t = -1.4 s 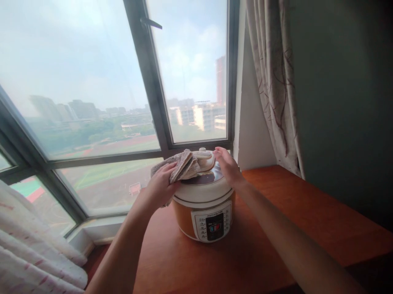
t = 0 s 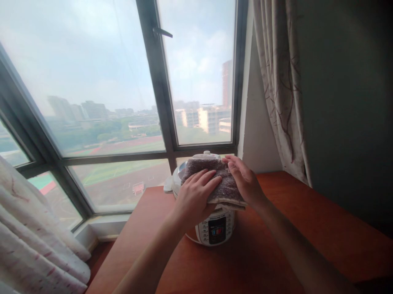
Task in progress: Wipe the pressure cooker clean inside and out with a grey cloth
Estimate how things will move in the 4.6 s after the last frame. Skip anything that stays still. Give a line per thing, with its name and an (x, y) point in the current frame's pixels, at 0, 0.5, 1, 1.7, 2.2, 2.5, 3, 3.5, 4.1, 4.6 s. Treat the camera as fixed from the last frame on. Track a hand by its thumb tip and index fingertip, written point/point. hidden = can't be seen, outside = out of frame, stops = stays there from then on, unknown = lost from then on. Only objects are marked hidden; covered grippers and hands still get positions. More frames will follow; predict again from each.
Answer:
grey cloth: (215, 181) (188, 159) (198, 158) (213, 155) (218, 168) (196, 169) (192, 162) (189, 156) (205, 192) (213, 167)
left hand: (214, 201)/(222, 178) (182, 167)/(185, 162) unknown
right hand: (229, 163)/(222, 159) (220, 171)/(217, 165) (223, 173)/(218, 166) (224, 173)/(218, 167) (221, 178)/(220, 176) (224, 174)/(217, 170) (225, 174)/(216, 169) (224, 174)/(216, 168) (222, 165)/(219, 154) (224, 181)/(219, 166)

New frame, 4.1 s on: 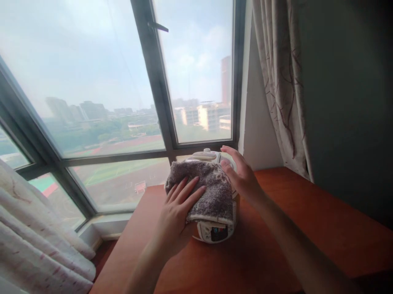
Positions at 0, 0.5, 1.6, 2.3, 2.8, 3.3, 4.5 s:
grey cloth: (206, 190) (214, 165) (222, 153) (220, 195) (213, 200) (206, 206) (231, 224)
left hand: (198, 216)/(207, 188) (242, 203)/(252, 183) (177, 176)/(180, 169) (176, 177)/(180, 169) (176, 178)/(180, 169) stops
right hand: (223, 163)/(219, 152) (225, 179)/(220, 164) (220, 159)/(217, 154) (230, 220)/(224, 209) unknown

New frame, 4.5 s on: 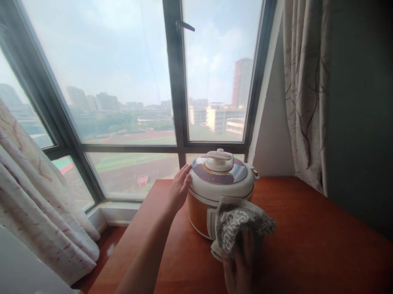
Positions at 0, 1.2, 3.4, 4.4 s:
grey cloth: (239, 225) hidden (178, 173) hidden
right hand: (225, 254)/(225, 235) (227, 183)/(219, 171) (211, 159)/(214, 150) (212, 155)/(215, 148)

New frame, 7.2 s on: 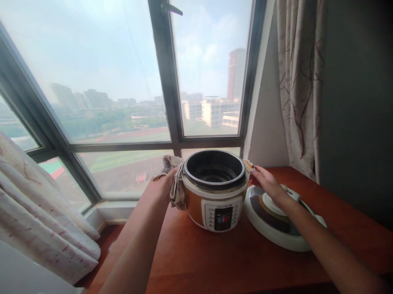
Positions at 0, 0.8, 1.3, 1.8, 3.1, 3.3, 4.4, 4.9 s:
grey cloth: hidden hidden (177, 168) (182, 152) (190, 152) (193, 150) (171, 125) (174, 174)
pressure cooker body: (216, 203) (215, 188) stops
black inner pot: (215, 168) (215, 168) (215, 168) (215, 168) (215, 156) (215, 156) (222, 134) (233, 224)
right hand: (251, 170)/(249, 168) (243, 160)/(247, 155) (243, 158)/(248, 153) (237, 154)/(237, 151) (234, 158)/(232, 157) (234, 159)/(232, 158) (249, 131)/(244, 123) (276, 194)/(266, 172)

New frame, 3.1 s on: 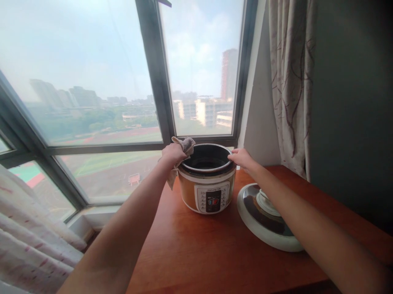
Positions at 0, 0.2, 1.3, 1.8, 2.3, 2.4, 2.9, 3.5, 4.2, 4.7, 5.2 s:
grey cloth: (182, 153) (186, 151) (159, 125) (162, 178) (166, 242) (170, 242) (176, 237) (175, 222) (175, 221) (161, 215) (186, 177)
black inner pot: (207, 158) (207, 158) (211, 136) (226, 240) (235, 276) (236, 275) (234, 264) (220, 233) (218, 229) (214, 228) (215, 240)
left hand: (189, 158)/(182, 151) (189, 159)/(184, 152) (173, 130)/(169, 121) unknown
right hand: (228, 159)/(226, 158) (228, 159)/(226, 159) (242, 131)/(237, 123) (271, 198)/(261, 174) (269, 238)/(259, 217) (268, 236)/(259, 217) (262, 226)/(256, 212) (246, 206)/(242, 197) (244, 205)/(240, 195) (244, 208)/(238, 202) (223, 198)/(214, 192)

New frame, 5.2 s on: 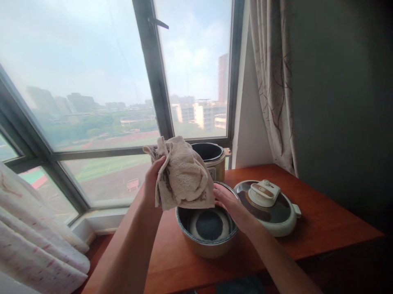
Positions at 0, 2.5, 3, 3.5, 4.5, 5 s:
grey cloth: (183, 173) (240, 225) (244, 222) (239, 230) (203, 240) (212, 237)
black inner pot: (208, 225) (208, 225) (203, 210) (203, 208) (207, 208) (208, 208)
left hand: (168, 157)/(173, 157) (259, 272)/(254, 241) (240, 251)/(238, 219) (230, 255)/(229, 227) (183, 205)/(183, 194) (184, 208)/(188, 196)
right hand: (215, 190)/(208, 186) (248, 198)/(243, 194) (242, 199)/(239, 196) (233, 196)/(230, 190) (203, 257)/(202, 225) (197, 236)/(194, 235)

